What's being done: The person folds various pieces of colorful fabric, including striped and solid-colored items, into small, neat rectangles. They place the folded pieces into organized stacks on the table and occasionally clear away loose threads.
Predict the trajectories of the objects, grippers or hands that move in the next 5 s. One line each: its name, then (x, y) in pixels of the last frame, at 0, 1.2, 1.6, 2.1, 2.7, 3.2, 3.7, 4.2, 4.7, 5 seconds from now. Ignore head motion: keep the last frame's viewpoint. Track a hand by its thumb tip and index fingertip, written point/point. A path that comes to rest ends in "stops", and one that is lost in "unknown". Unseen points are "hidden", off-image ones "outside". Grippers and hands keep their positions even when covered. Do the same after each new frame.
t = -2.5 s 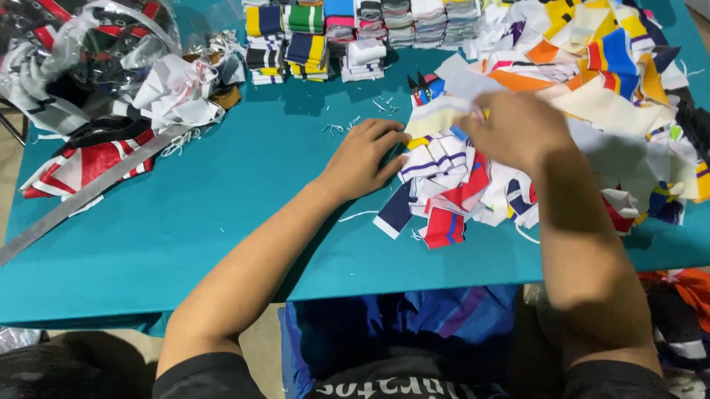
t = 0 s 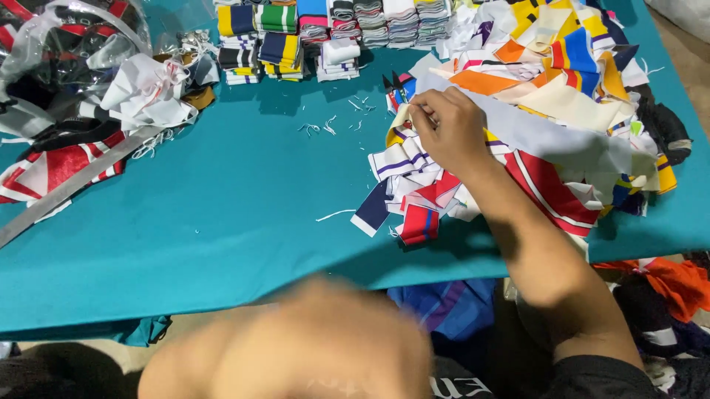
yellow, purple and white striped fabric strip: (404, 120) (391, 130) (314, 148) (310, 158) (351, 93) (332, 144) (308, 150) (312, 130) (306, 132) (326, 137)
left hand: outside (355, 168)/(335, 99) (291, 111)/(306, 117) (265, 111)/(287, 99) (297, 124)/(317, 142) (311, 129)/(335, 158) (241, 88)/(274, 82) (279, 96)/(292, 123) (291, 108)/(293, 90) (302, 116)/(292, 121)
right hand: (412, 107)/(412, 105) (318, 143)/(321, 145) (347, 163)/(350, 134) (346, 161)/(339, 166) (418, 60)/(410, 63) (318, 125)/(303, 115) (335, 153)/(330, 160) (332, 183)/(334, 187) (305, 164)/(313, 170) (333, 132)/(321, 135)

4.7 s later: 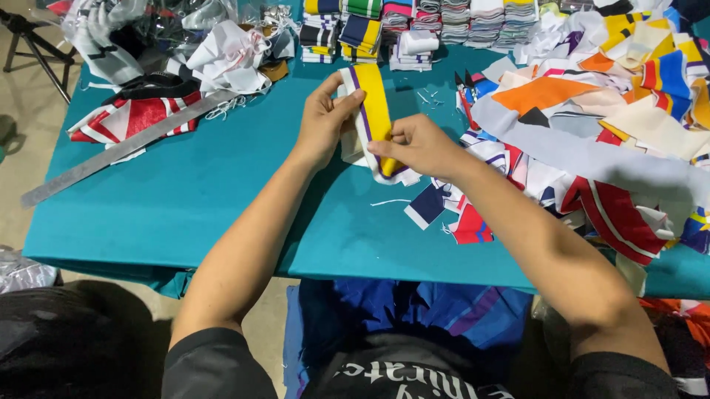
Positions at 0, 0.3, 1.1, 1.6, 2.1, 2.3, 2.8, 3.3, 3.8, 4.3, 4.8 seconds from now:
yellow, purple and white striped fabric strip: (372, 116) (391, 123) (406, 102) (426, 95) (434, 106) (420, 110) (397, 122) (389, 113) (377, 95) (384, 96) (397, 127)
left hand: (361, 91)/(364, 74) (367, 101)/(357, 104) (396, 133)/(391, 120) (378, 124)/(376, 85) (404, 142)/(416, 136) (400, 140)/(414, 133) (400, 99)/(402, 106) (374, 96)/(368, 61) (371, 88)/(359, 53) (352, 78)/(341, 58) (342, 72)/(338, 83)
right hand: (367, 146)/(372, 154) (405, 118)/(392, 120) (409, 103)/(399, 74) (410, 107)/(426, 65) (424, 100)/(431, 80) (404, 115)/(403, 96) (381, 142)/(379, 110) (386, 120)/(388, 132) (382, 132)/(380, 117) (401, 117)/(393, 110) (396, 124)/(395, 112)

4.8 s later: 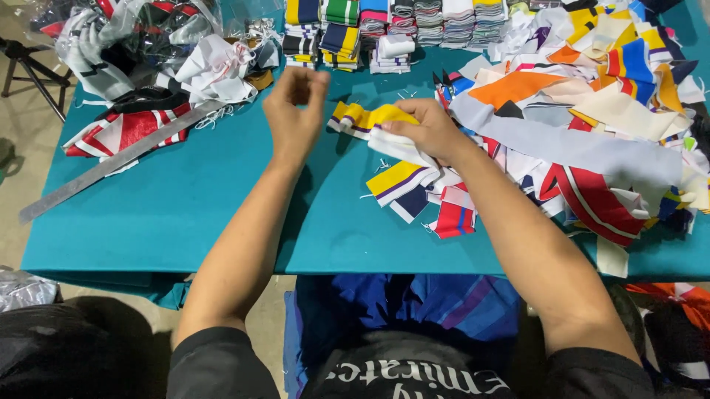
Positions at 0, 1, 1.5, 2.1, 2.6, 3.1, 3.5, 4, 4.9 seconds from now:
yellow, purple and white striped fabric strip: (383, 127) (370, 132) (368, 136) (376, 125) (373, 119) (375, 136) (373, 138) (378, 136) (379, 133)
left hand: (325, 75)/(322, 86) (344, 122)/(355, 107) (379, 131)/(372, 143) (373, 115)/(371, 130) (365, 113)/(362, 130) (376, 132)/(376, 123) (392, 131)/(393, 130) (394, 129)/(387, 125) (386, 133)/(385, 124)
right hand: (382, 124)/(380, 113) (370, 139)/(373, 151) (379, 146)/(383, 148) (402, 135)/(401, 133) (417, 120)/(416, 116) (413, 133)/(404, 131) (413, 120)/(410, 112) (398, 126)/(387, 132) (406, 127)/(399, 132)

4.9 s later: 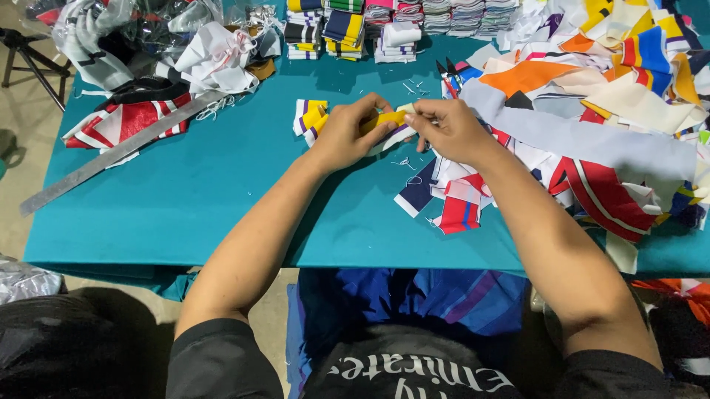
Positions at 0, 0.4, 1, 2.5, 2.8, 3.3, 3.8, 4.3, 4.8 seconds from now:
yellow, purple and white striped fabric strip: (383, 125) (384, 125) (414, 90) (382, 63) (378, 63) (371, 108) (389, 109) stops
left hand: (390, 125)/(389, 115) (395, 122)/(394, 116) (368, 104)/(357, 111) (270, 57)/(270, 59) (265, 58)/(264, 52) (316, 65)/(315, 64) (386, 100)/(382, 99) (399, 110)/(392, 106) (390, 111)/(389, 105)
right hand: (410, 118)/(403, 124) (404, 122)/(404, 128) (499, 49)/(488, 62) (496, 55)/(498, 50) (491, 60)/(498, 48) (436, 87)/(437, 89) (403, 103)/(404, 104) (405, 105)/(398, 110) (405, 116)/(396, 106)

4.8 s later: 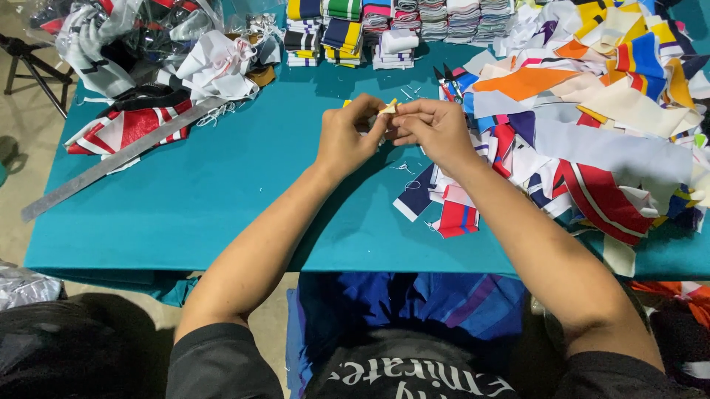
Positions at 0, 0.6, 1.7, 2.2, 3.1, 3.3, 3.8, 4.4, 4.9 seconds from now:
yellow, purple and white striped fabric strip: (385, 113) (391, 122) (381, 113) (368, 100) (372, 91) (372, 104) (393, 119) (377, 99) (380, 112)
left hand: (387, 116)/(386, 110) (388, 112)/(386, 103) (359, 89)/(353, 89) (327, 72)/(321, 77) (324, 74)/(313, 47) (338, 81)/(341, 80) (382, 115)/(394, 109) (327, 81)/(334, 75) (343, 111)/(348, 99)
right hand: (402, 121)/(393, 111) (392, 127)/(395, 121) (384, 140)/(391, 110) (396, 130)/(399, 103) (420, 121)/(416, 104) (421, 129)/(414, 115) (388, 141)/(383, 91) (415, 109)/(413, 106) (421, 119)/(414, 110)

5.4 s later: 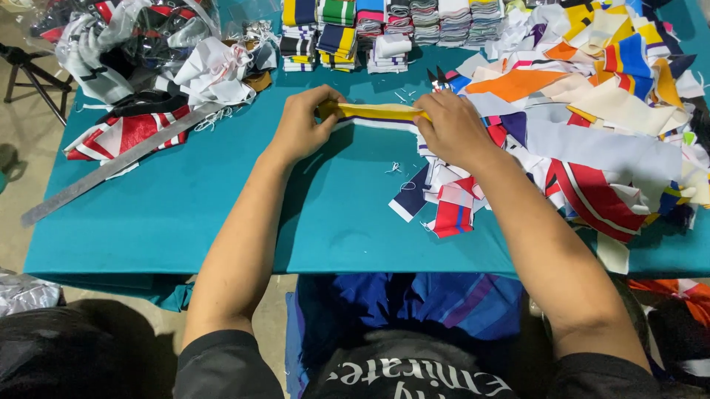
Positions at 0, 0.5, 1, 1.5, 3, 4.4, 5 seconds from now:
yellow, purple and white striped fabric strip: (375, 115) (403, 124) (366, 148) (391, 138) stops
left hand: (337, 113)/(342, 102) (365, 146)/(376, 142) (376, 137)/(375, 148) (376, 140)/(388, 145) (366, 136)/(371, 134) (383, 143)/(387, 138) (378, 141)/(399, 117)
right hand: (420, 118)/(413, 110) (444, 97)/(443, 91) (381, 141)/(370, 138) (401, 142)/(386, 127) (402, 134)/(405, 130) (413, 125)/(395, 122) (410, 128)/(398, 125)

